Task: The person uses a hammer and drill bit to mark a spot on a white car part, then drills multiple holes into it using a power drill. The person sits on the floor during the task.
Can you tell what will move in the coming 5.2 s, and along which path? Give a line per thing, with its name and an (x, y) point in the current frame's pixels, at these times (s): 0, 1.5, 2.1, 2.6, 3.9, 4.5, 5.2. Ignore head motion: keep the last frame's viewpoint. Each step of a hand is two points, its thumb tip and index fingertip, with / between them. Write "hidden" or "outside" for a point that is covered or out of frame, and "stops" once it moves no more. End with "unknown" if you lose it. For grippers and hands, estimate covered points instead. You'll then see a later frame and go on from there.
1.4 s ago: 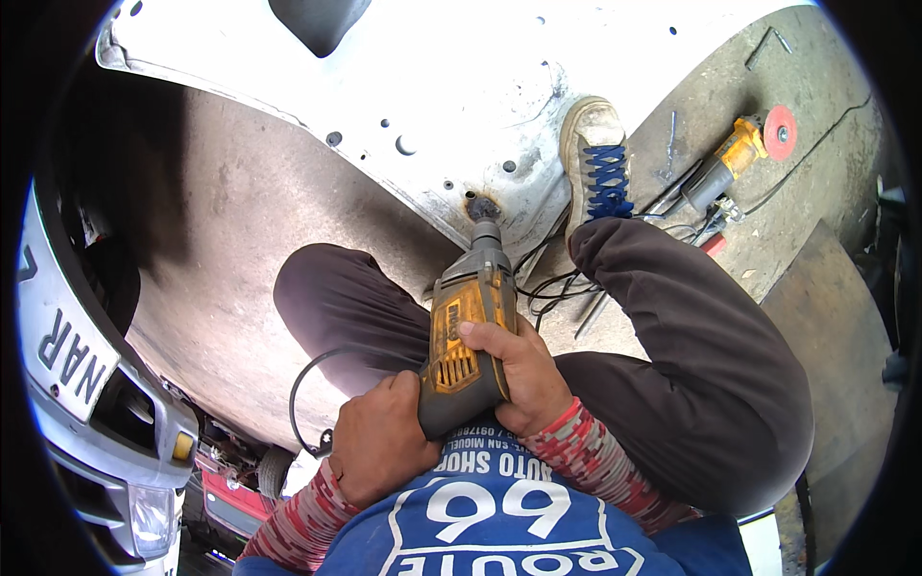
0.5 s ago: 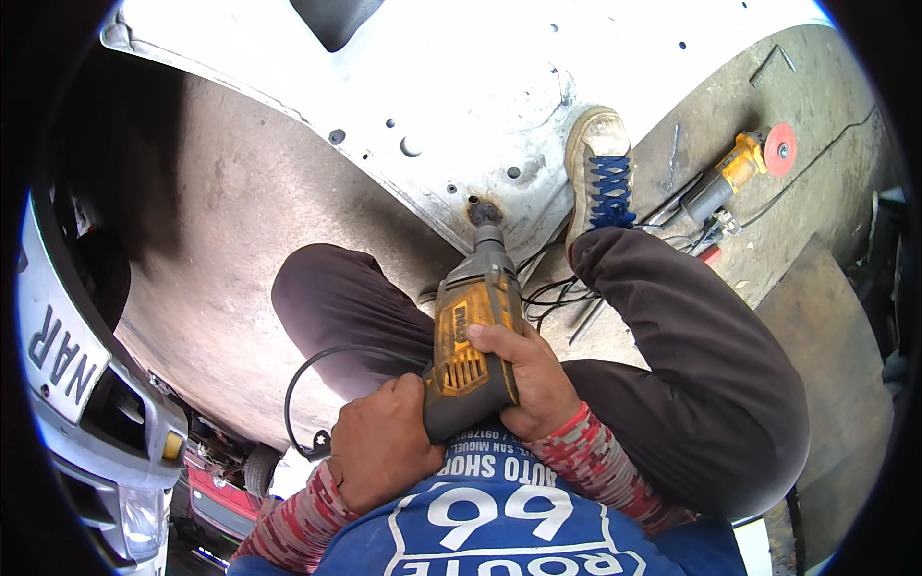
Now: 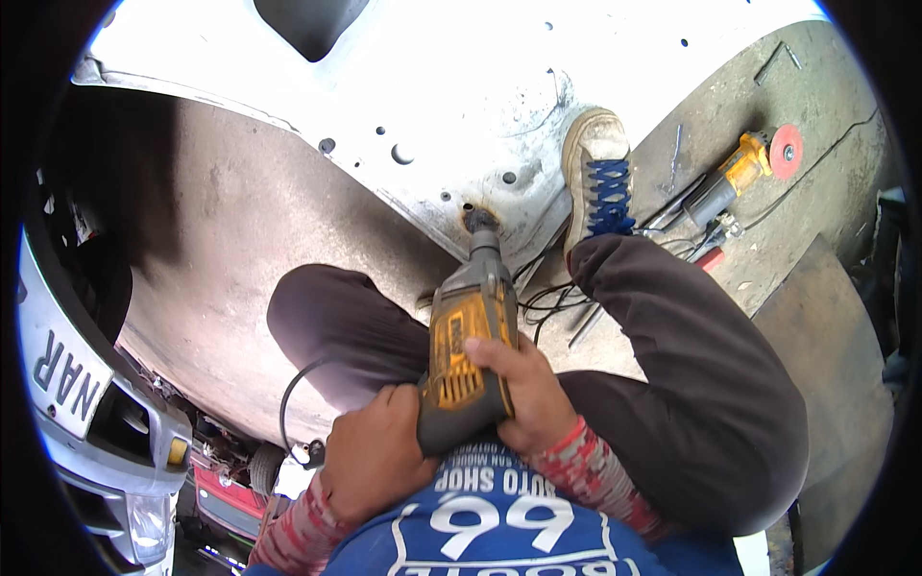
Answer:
yellow and grey power drill: (470, 343) (224, 501) (343, 288) (356, 298) stops
steel hammer with dark handle: hidden (595, 349) (595, 349) (633, 349) (444, 266) (441, 294) (436, 286)
left hand: (434, 443)/(410, 411) (227, 443)/(194, 359) (351, 273)/(337, 267) (323, 357)/(307, 336) (453, 248)/(435, 250) (449, 283)/(439, 285) (444, 279)/(430, 280)
right hand: (466, 347)/(457, 325) outside (619, 300)/(627, 303) (614, 290)/(621, 289) (525, 327)/(523, 318) stops

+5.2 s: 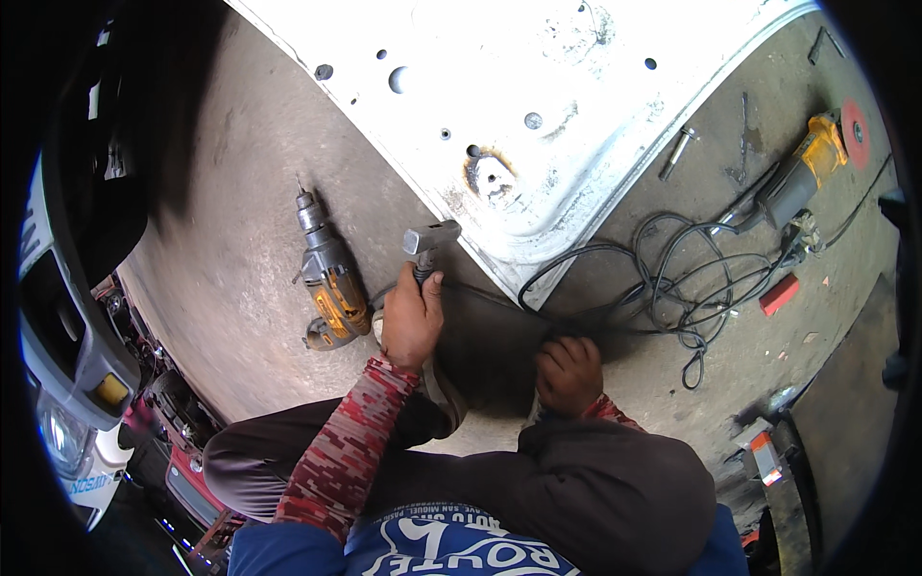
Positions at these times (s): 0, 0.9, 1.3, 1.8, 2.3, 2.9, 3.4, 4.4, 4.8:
steel hammer with dark handle: (422, 274) (441, 254) (465, 227) (496, 302) (514, 341) (502, 339) (489, 349) stops
left hand: (437, 271)/(422, 273) (441, 238)/(447, 246) (461, 218)/(448, 229) (496, 294)/(479, 281) (510, 340)/(501, 319) (477, 333)/(467, 309) (403, 368)/(392, 341) (369, 257)/(331, 268) (368, 267)/(321, 277)
right hand: (541, 370)/(539, 357) (540, 361)/(541, 352) (541, 360)/(542, 351) (541, 358)/(541, 349) (543, 356)/(544, 347) (538, 354)/(540, 347) (539, 352)/(540, 344) (757, 488)/(778, 435) (391, 537)/(395, 484)

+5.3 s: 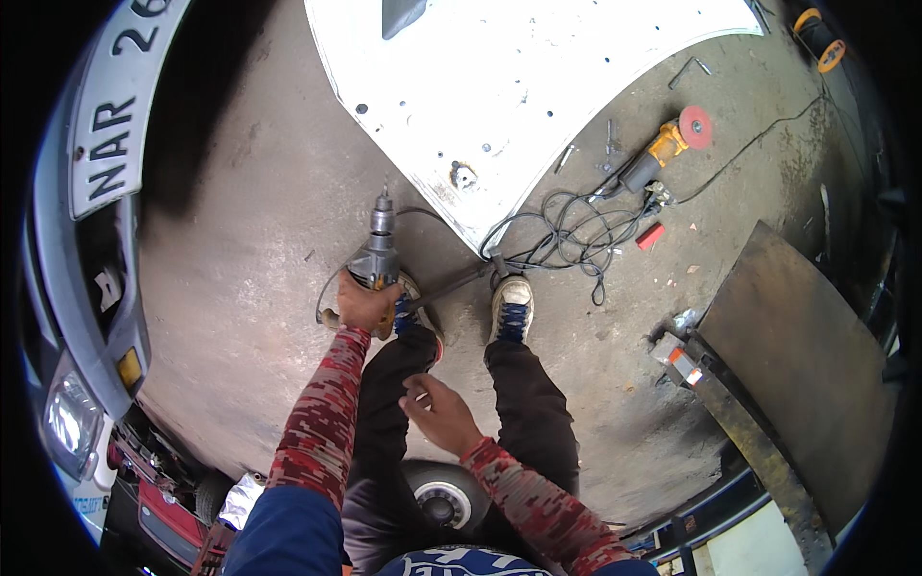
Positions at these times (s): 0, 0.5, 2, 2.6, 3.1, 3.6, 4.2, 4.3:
yellow and grey power drill: (375, 276) (335, 458) (407, 540) (399, 393) (477, 405) (481, 446) hidden hidden
left hand: (398, 287)/(354, 273) (366, 470)/(309, 421) (437, 525)/(376, 464) (422, 377)/(404, 351) (508, 401)/(424, 335) (504, 454)/(441, 409) unknown
right hand: (407, 405)/(412, 387) (574, 500)/(571, 493) (625, 523)/(612, 520) (752, 482)/(748, 470) (754, 489)/(744, 480) (802, 430)/(789, 425) unknown

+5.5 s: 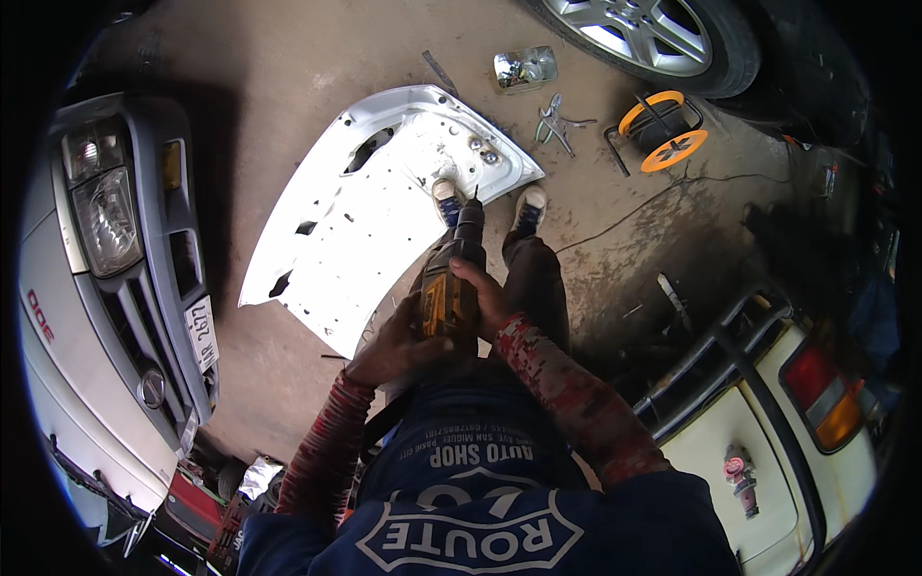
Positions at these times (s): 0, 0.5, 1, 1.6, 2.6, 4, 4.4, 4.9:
yellow and grey power drill: (449, 288) (480, 206) (484, 187) (478, 169) (474, 167) (475, 169) (474, 157) (476, 159)
left hand: (453, 348)/(429, 303) (472, 250)/(458, 234) (479, 222)/(469, 212) (479, 206)/(466, 199) (477, 200)/(461, 196) (478, 199)/(463, 197) (472, 192)/(464, 190) (476, 191)/(463, 189)
right hand: (453, 260)/(441, 266) (485, 176)/(473, 189) (479, 173)/(477, 181) (474, 155)/(473, 166) (469, 154)/(469, 166) (470, 156)/(469, 167) (458, 155)/(484, 149) (465, 162)/(483, 153)

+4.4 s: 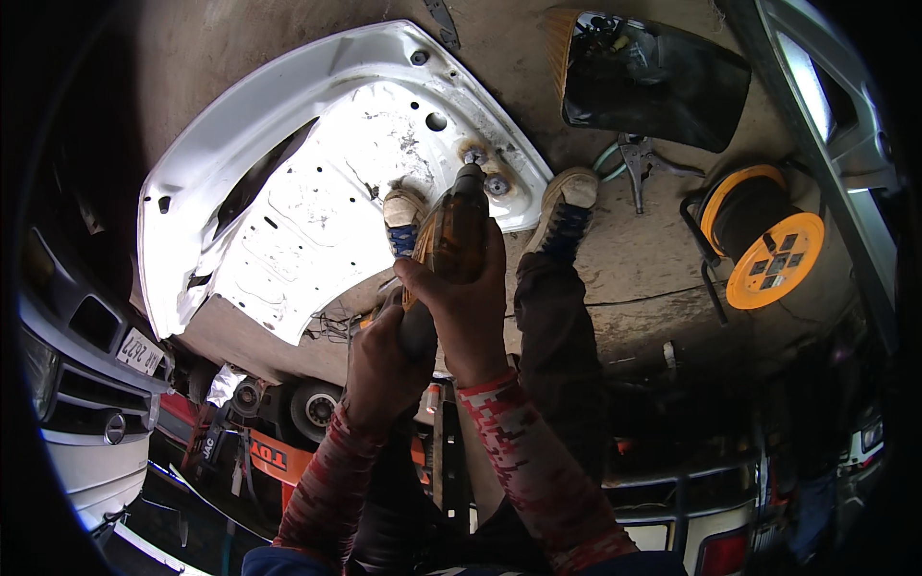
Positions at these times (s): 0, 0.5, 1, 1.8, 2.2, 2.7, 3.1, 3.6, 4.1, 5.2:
yellow and grey power drill: (449, 248) (456, 244) (455, 244) (445, 248) (413, 252) (444, 262) (447, 257) (450, 250) (453, 248) (451, 240)
left hand: (429, 338)/(414, 325) (436, 341)/(413, 323) (434, 344)/(407, 326) (438, 357)/(404, 324) (430, 375)/(396, 330) (431, 357)/(414, 331) (432, 352)/(417, 320) (433, 345)/(411, 332) (434, 344)/(408, 325) (433, 339)/(404, 328)
right hand: (408, 263)/(479, 218) (425, 268)/(476, 221) (421, 271)/(474, 214) (412, 277)/(480, 211) (388, 314)/(452, 231) (416, 295)/(475, 241) (416, 293)/(476, 239) (421, 274)/(471, 236) (429, 271)/(459, 230) (419, 263)/(462, 223)

